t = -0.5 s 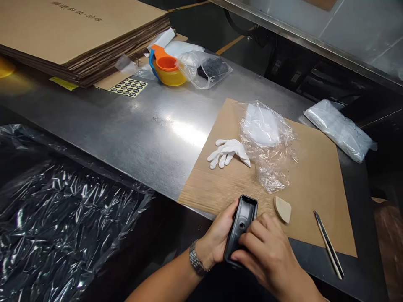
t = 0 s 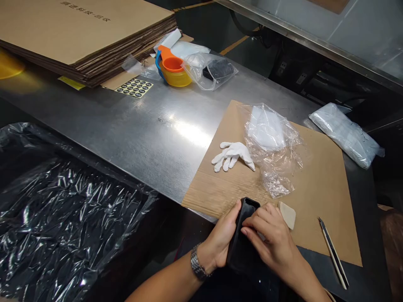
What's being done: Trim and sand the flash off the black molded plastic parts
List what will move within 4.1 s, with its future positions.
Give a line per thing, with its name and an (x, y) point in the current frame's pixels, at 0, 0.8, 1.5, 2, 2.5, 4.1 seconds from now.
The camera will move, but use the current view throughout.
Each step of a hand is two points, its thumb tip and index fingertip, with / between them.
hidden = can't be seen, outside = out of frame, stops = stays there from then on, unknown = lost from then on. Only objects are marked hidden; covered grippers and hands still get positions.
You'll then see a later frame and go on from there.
black molded plastic housing: (242, 233) (236, 231) (237, 238) (241, 243) (243, 237) (252, 200)
left hand: (241, 202)/(255, 215) (236, 198)/(247, 210) (235, 202)/(244, 217) (236, 207)/(250, 225) (238, 204)/(251, 226) (250, 208)/(254, 195)
right hand: (245, 227)/(244, 231) (237, 240)/(234, 249) (229, 269)/(232, 261) (262, 226)/(256, 230) (277, 222)/(270, 225) (272, 154)/(272, 152)

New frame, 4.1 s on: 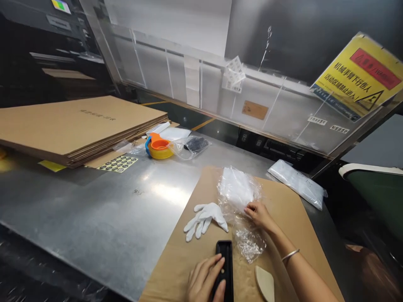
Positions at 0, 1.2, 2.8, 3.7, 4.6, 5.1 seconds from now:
black molded plastic housing: (224, 270) (224, 292) (221, 290) outside outside outside
small clear plastic bag: (250, 243) (254, 242) outside outside outside outside
left hand: (223, 283)/(225, 262) (247, 240)/(253, 223) outside/(224, 294) outside outside outside
right hand: (242, 209)/(243, 207) (250, 226)/(257, 229) (231, 279)/(240, 255) outside outside outside

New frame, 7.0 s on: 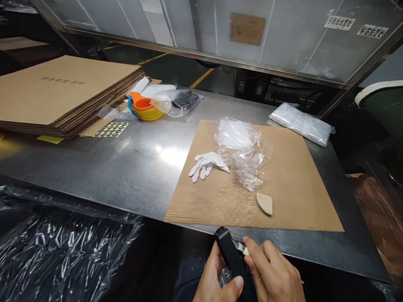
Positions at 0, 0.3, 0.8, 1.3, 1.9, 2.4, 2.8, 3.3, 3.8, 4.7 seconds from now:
black molded plastic housing: (234, 263) (234, 262) (234, 261) (239, 269) (235, 258) (243, 242) (253, 252) (243, 249) (246, 227) (233, 203)
metal utility knife: (246, 251) (246, 251) (258, 247) (252, 223) (293, 201) (296, 208) stops
small clear plastic bag: (225, 277) (225, 277) (226, 274) (228, 286) (224, 283) (220, 268) (216, 278) (211, 290) (208, 274) (209, 242)
left hand: (241, 277)/(235, 236) (241, 277)/(235, 240) (242, 275)/(240, 238) (244, 291)/(246, 247) (234, 257)/(237, 239) (228, 243)/(229, 227) unknown
right hand: (250, 259)/(244, 239) (249, 258)/(244, 239) (245, 248)/(240, 242) (240, 218)/(242, 233) (292, 203)/(293, 197) (265, 247)/(256, 232) (269, 220)/(256, 219) (257, 214)/(247, 216) (254, 201)/(246, 201) (215, 235)/(222, 245)

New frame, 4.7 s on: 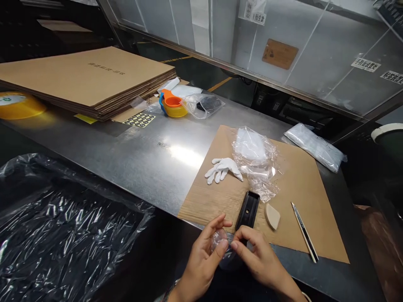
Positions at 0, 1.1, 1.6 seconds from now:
small clear plastic bag: (225, 247) (242, 228) (207, 197)
left hand: (225, 238)/(224, 216) (232, 234)/(227, 236) (205, 207)/(209, 199)
right hand: (231, 241)/(236, 252) (251, 230)/(250, 240) (250, 219)/(254, 217)

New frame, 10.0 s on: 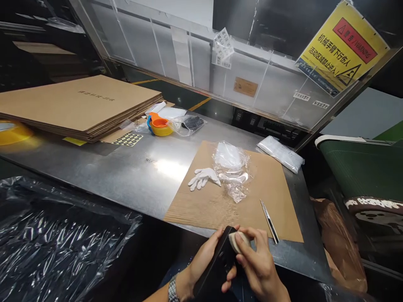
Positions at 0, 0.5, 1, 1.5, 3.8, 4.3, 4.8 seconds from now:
black molded plastic housing: (217, 263) (223, 246) (218, 237) (219, 237) (211, 220) (209, 219) (202, 218)
metal utility knife: (269, 221) (269, 221) (269, 221) (269, 221) hidden hidden (225, 247)
beige wedge-shaped sanding pad: (237, 242) (224, 257) (228, 261) (250, 211) (247, 206) stops
left hand: (225, 225)/(247, 234) (225, 220)/(235, 218) (219, 214)/(225, 224) (224, 225)/(222, 220) (199, 201)/(217, 199) (198, 202)/(210, 194) (185, 209)/(197, 195)
right hand: (243, 255)/(233, 236) (228, 269)/(218, 247) (234, 271)/(225, 259) (252, 211)/(255, 203) unknown

